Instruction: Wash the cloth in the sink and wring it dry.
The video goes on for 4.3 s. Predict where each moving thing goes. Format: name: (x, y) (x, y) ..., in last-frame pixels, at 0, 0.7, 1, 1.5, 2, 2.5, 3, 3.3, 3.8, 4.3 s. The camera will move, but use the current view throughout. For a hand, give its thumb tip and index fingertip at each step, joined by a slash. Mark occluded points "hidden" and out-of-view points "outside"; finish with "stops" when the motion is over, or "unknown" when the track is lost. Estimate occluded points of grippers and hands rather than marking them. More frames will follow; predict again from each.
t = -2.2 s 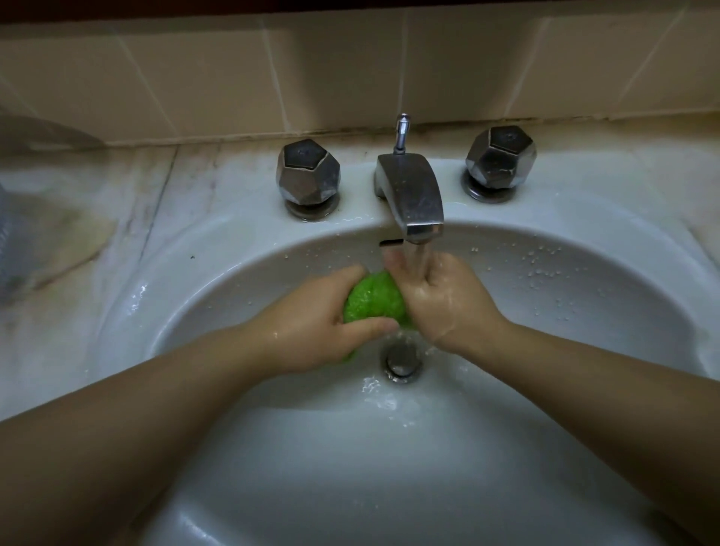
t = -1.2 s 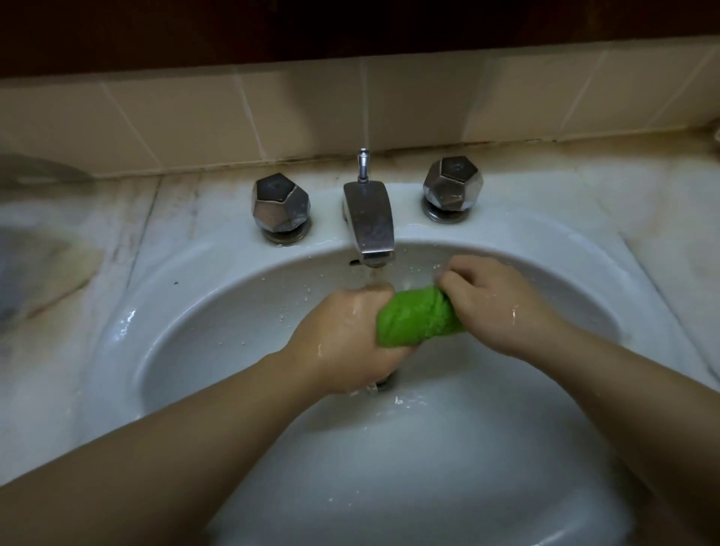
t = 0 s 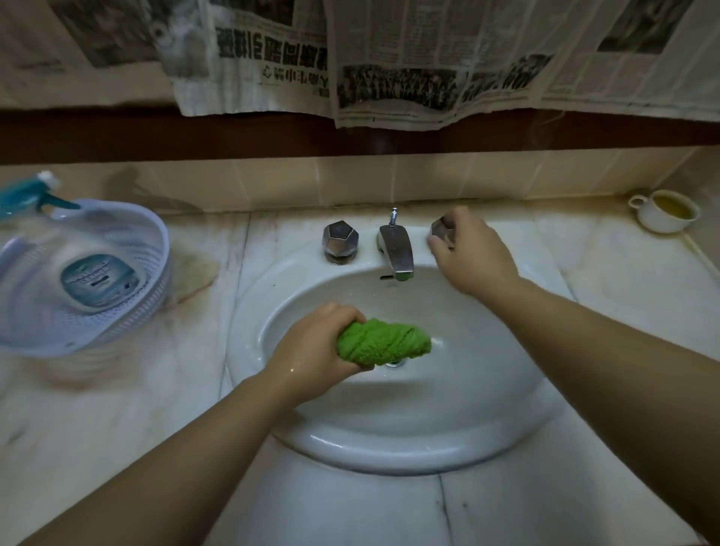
green cloth: (380, 342) (343, 350) (391, 321) (403, 332) (402, 346) (420, 332) (415, 329) (396, 333) (413, 353) (372, 340)
left hand: (374, 365)/(365, 330) (368, 351)/(378, 353) (383, 348)/(380, 327) (396, 341)/(391, 324) (415, 367)/(402, 351) (424, 351)/(403, 330) (409, 367)/(404, 334) (418, 367)/(412, 326) (398, 353)/(378, 320) (371, 327)/(371, 346)
right hand: (431, 238)/(444, 229) (383, 332)/(376, 304) (393, 333)/(391, 328) (415, 363)/(417, 353) (422, 350)/(412, 331) (434, 317)/(436, 338) (443, 308)/(449, 329) (400, 298)/(407, 322) (399, 324)/(394, 341) (373, 294)/(387, 330)

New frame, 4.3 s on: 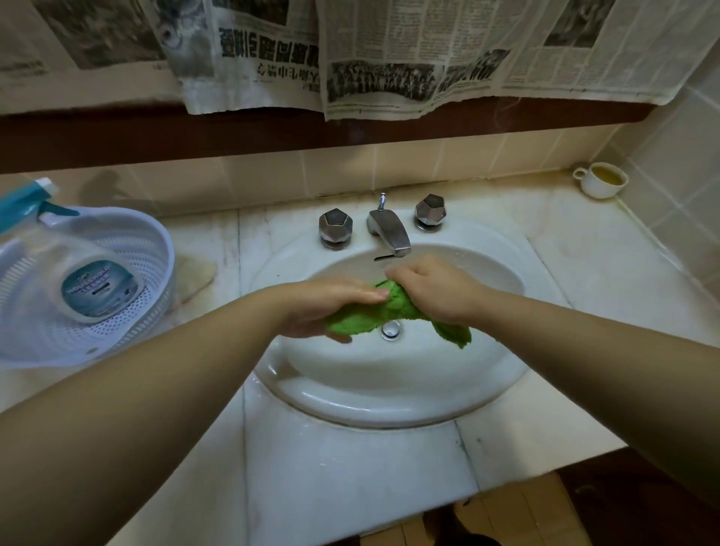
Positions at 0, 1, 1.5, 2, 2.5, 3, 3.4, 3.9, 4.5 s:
green cloth: (391, 307) (429, 337) (423, 328) (377, 322) (290, 346) (240, 400) (176, 434) outside outside
left hand: (394, 294)/(389, 314) (405, 337)/(386, 309) (402, 325)/(392, 304) (345, 289)/(351, 299) (257, 302)/(264, 313) (179, 357)/(186, 369) (111, 448)/(103, 452) outside outside
right hand: (386, 267)/(402, 298) (408, 323)/(406, 329) (400, 279)/(396, 307) (356, 312)/(365, 297) (268, 320)/(273, 309) (209, 389)/(237, 380) (179, 398)/(189, 396) (110, 384)/(146, 389) outside

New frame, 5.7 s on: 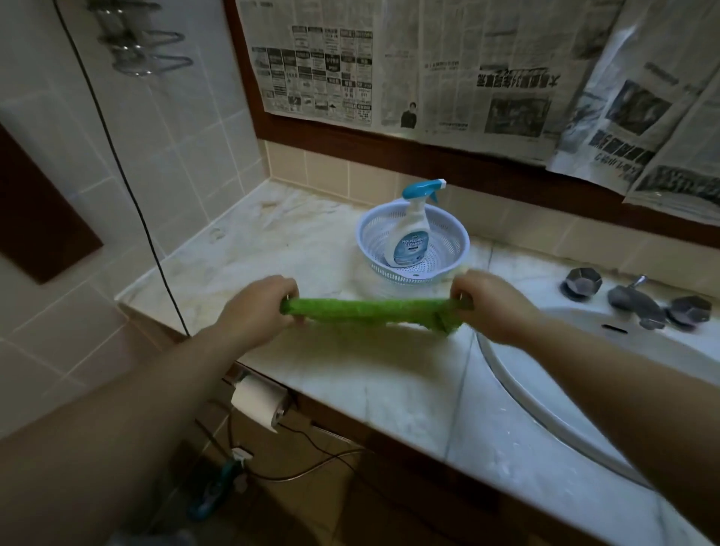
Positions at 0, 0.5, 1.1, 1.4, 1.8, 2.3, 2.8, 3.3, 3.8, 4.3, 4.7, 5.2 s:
green cloth: (377, 311) (356, 360) (361, 360) (352, 371) (328, 373) (419, 360) (437, 371) (418, 368) (423, 382) (398, 382) (447, 382) (433, 373)
left hand: (303, 318)/(291, 306) (324, 352)/(317, 332) (335, 355)/(324, 316) (260, 357)/(236, 346) (255, 363)/(247, 369) (393, 363)/(388, 355) (437, 346)/(438, 339) (392, 325)/(387, 318) (390, 407)/(388, 393) (372, 371)/(365, 378) (466, 353)/(430, 341) (420, 370)/(399, 361)
right hand: (455, 312)/(458, 303) (405, 352)/(408, 326) (395, 358)/(406, 325) (318, 328)/(314, 308) (287, 317)/(274, 314) (414, 310)/(393, 307) (465, 327)/(450, 306) (445, 330)/(442, 318) (453, 410)/(455, 396) (386, 413)/(406, 352) (436, 418)/(468, 343) (440, 376)/(458, 334)

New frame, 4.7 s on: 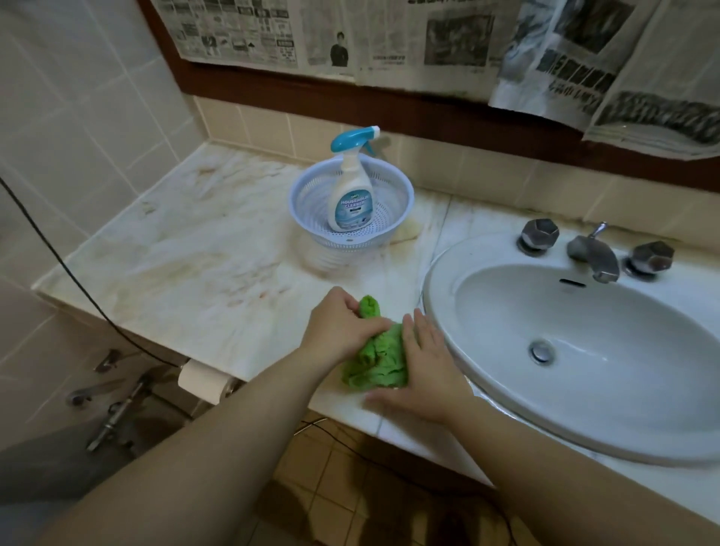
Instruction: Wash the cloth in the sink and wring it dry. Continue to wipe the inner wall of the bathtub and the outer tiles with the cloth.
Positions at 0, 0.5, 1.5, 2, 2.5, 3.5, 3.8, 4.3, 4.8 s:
green cloth: (378, 355) (369, 345) outside outside hidden outside outside outside outside
left hand: (395, 323)/(359, 313) (354, 343)/(336, 334) outside unknown
right hand: (365, 393)/(407, 310) (372, 348)/(395, 302) outside outside unknown

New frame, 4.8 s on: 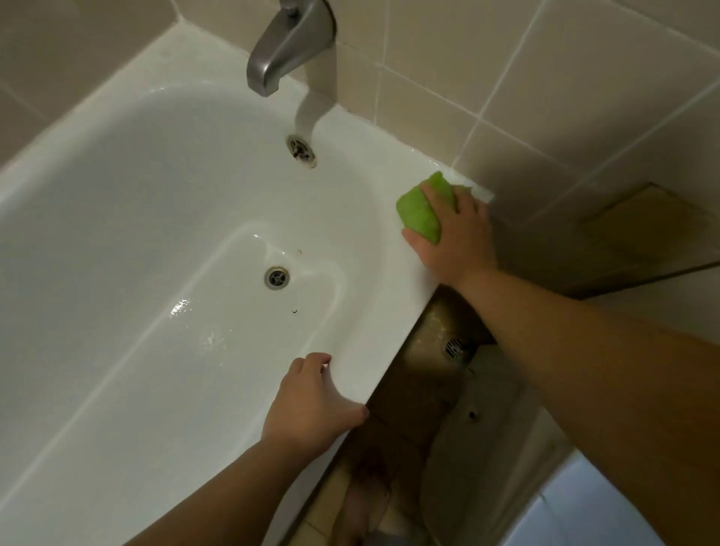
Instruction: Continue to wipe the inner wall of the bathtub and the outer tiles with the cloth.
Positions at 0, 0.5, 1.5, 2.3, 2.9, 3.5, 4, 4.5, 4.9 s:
green cloth: (423, 207) (429, 221) (216, 538) outside outside outside outside outside outside
left hand: (369, 409)/(330, 351) (344, 448)/(306, 387) outside outside outside outside outside outside outside
right hand: (404, 230)/(423, 186) (415, 242)/(433, 196) outside/(196, 518) outside outside outside outside outside outside

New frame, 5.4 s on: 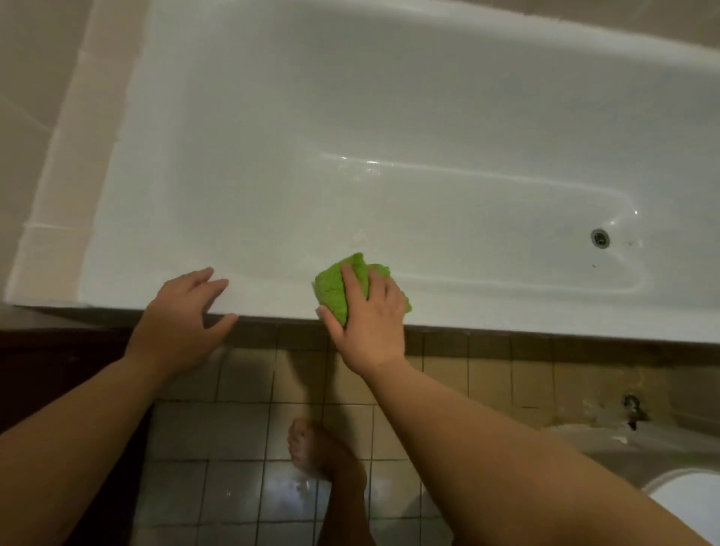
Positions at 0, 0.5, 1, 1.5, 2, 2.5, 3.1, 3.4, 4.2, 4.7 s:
green cloth: (348, 286) (371, 296) (167, 282) (154, 291) (102, 238) (95, 141) (122, 72) (130, 125) (148, 14) outside
left hand: (233, 321)/(223, 282) (168, 321)/(149, 287) (86, 309)/(60, 279) (42, 299)/(42, 285) (36, 270)/(32, 258) (56, 246)/(53, 234) (90, 186)/(80, 181) (89, 148)/(81, 149) (161, 108)/(130, 76) (177, 74)/(144, 37)
right hand: (324, 304)/(351, 265) (360, 319)/(378, 275) (152, 311)/(154, 259) (148, 326)/(139, 277) (93, 272)/(80, 231) (87, 172)/(78, 130) (119, 95)/(108, 51) (139, 155)/(113, 127) (156, 41)/outside (139, 3)/outside

